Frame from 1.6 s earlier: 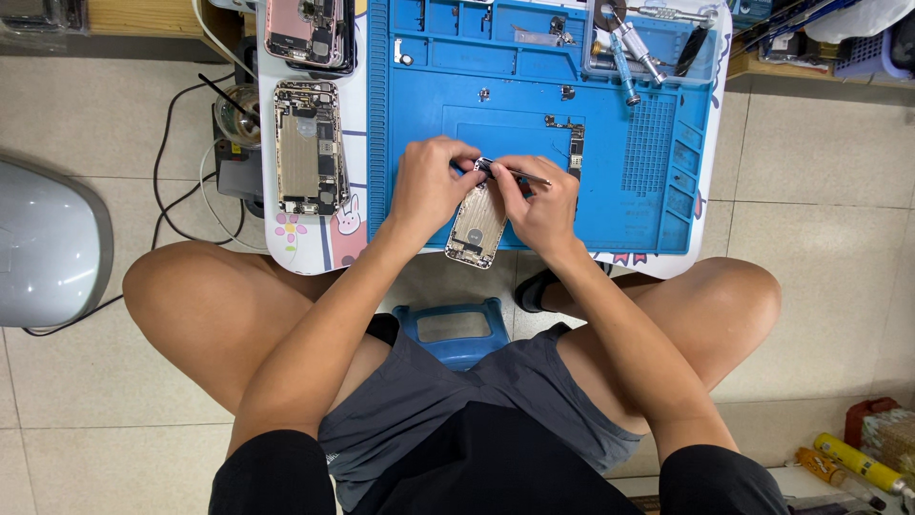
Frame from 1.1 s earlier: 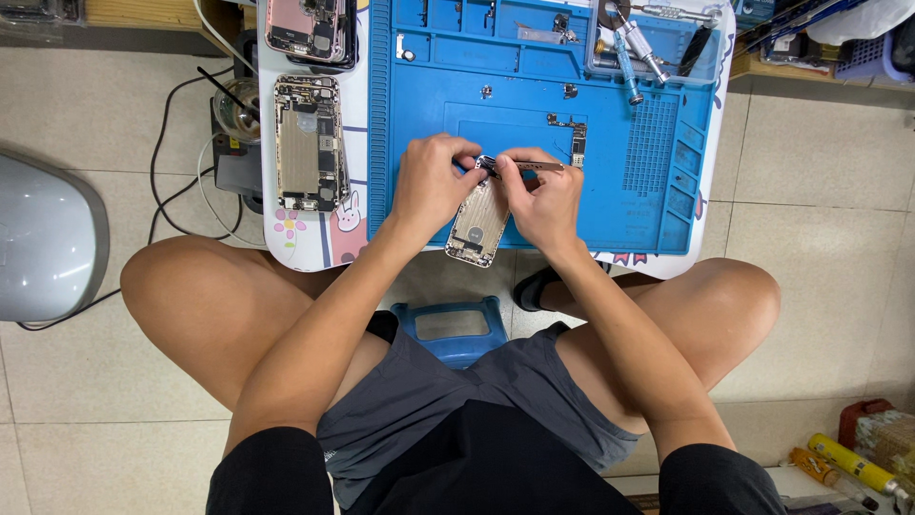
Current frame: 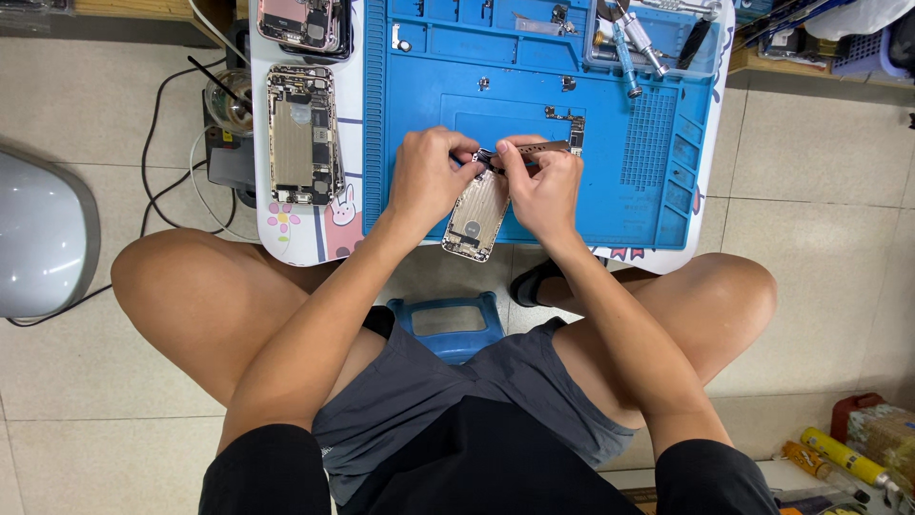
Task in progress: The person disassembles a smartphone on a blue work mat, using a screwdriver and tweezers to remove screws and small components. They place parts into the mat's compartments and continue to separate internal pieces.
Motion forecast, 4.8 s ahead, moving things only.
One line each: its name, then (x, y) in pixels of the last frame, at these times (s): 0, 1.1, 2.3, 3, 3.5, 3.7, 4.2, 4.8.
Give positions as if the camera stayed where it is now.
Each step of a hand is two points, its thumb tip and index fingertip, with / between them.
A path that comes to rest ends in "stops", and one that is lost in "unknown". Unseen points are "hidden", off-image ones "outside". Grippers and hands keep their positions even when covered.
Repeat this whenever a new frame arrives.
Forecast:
open gold phone housing: (476, 213) (478, 213) (454, 189) stops
curved metal tweezers: (533, 150) (538, 143) (519, 165) (512, 169) stops

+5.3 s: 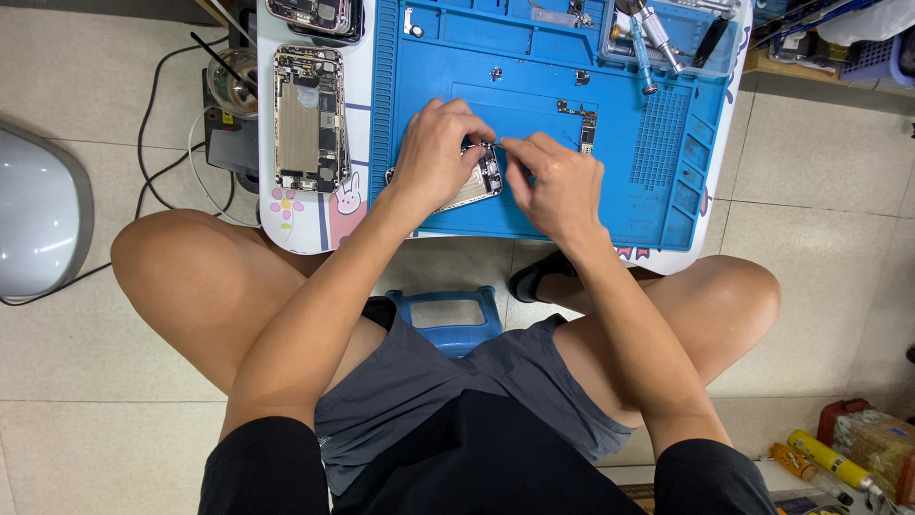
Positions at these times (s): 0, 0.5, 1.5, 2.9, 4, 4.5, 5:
curved metal tweezers: (522, 166) (544, 151) (562, 122) (531, 158) stops
right hand: (515, 148)/(502, 152) (546, 155)/(536, 148) (540, 131)/(546, 133) (509, 140)/(509, 146) stops

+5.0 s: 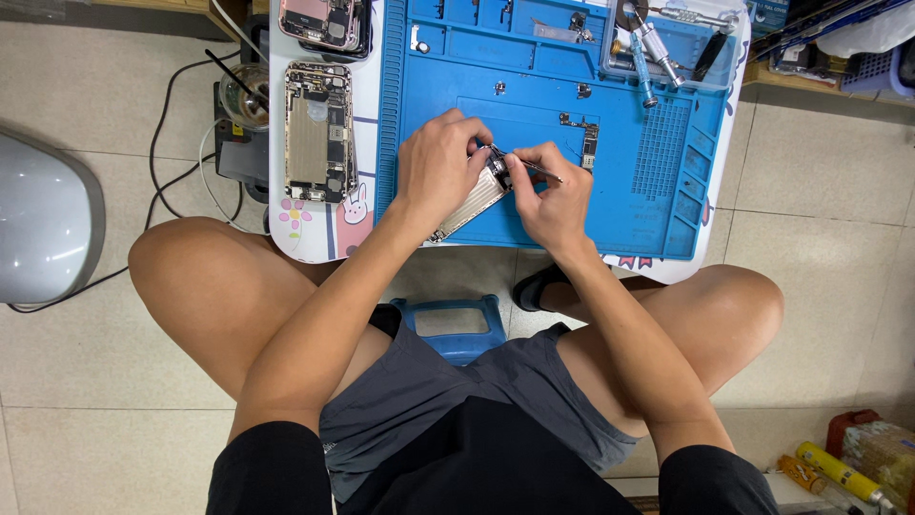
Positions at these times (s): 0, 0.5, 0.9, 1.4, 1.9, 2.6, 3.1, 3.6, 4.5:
curved metal tweezers: (532, 169) (533, 168) (549, 167) (582, 158) (650, 144) (606, 174) (600, 180) stops
left hand: (484, 155)/(488, 148) (485, 157)/(489, 148) (491, 149)/(499, 147) (490, 123)/(501, 122) (510, 135)/(528, 129) (528, 153)/(543, 146) stops
right hand: (512, 153)/(511, 157) (511, 155)/(511, 157) (521, 154)/(522, 156) (555, 142)/(553, 146) (621, 135)/(633, 124) (575, 162)/(582, 162) (566, 162)/(568, 161) stops

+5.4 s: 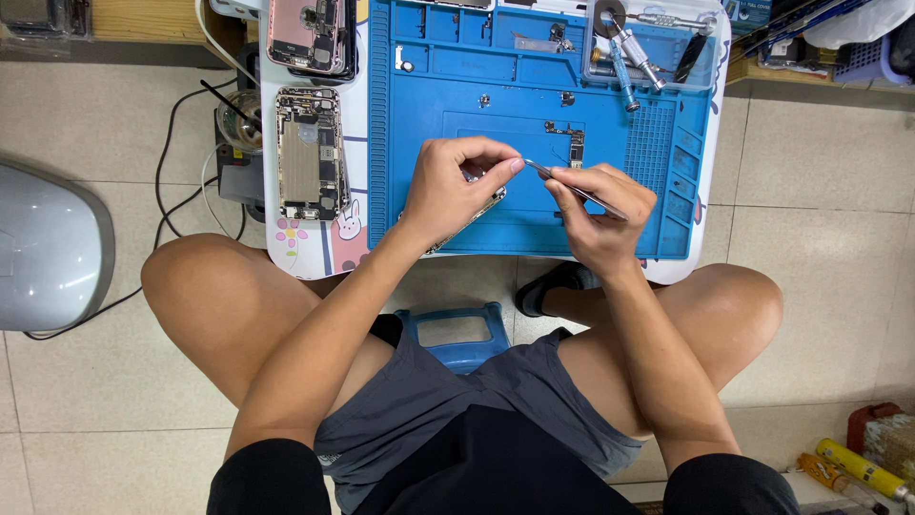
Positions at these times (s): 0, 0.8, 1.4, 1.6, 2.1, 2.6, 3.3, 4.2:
open gold phone housing: (466, 215) (464, 207) (466, 206) (465, 207) (467, 207) (467, 209) (471, 197) (477, 179)
curved metal tweezers: (578, 190) (645, 223) (634, 244) (631, 244) (630, 244) (630, 243) (650, 171) hidden
left hand: (514, 163)/(522, 159) (475, 181)/(480, 147) (468, 181)/(477, 157) (469, 181)/(479, 158) (471, 181)/(483, 158) (469, 180)/(483, 157) (479, 239)/(493, 161) (472, 213)/(500, 178)
right hand: (549, 172)/(547, 172) (613, 207)/(617, 207) (609, 235)/(613, 231) (605, 234)/(609, 231) (604, 236)/(610, 231) (604, 236)/(610, 232) (652, 171)/(641, 151) (639, 137)/(635, 120)

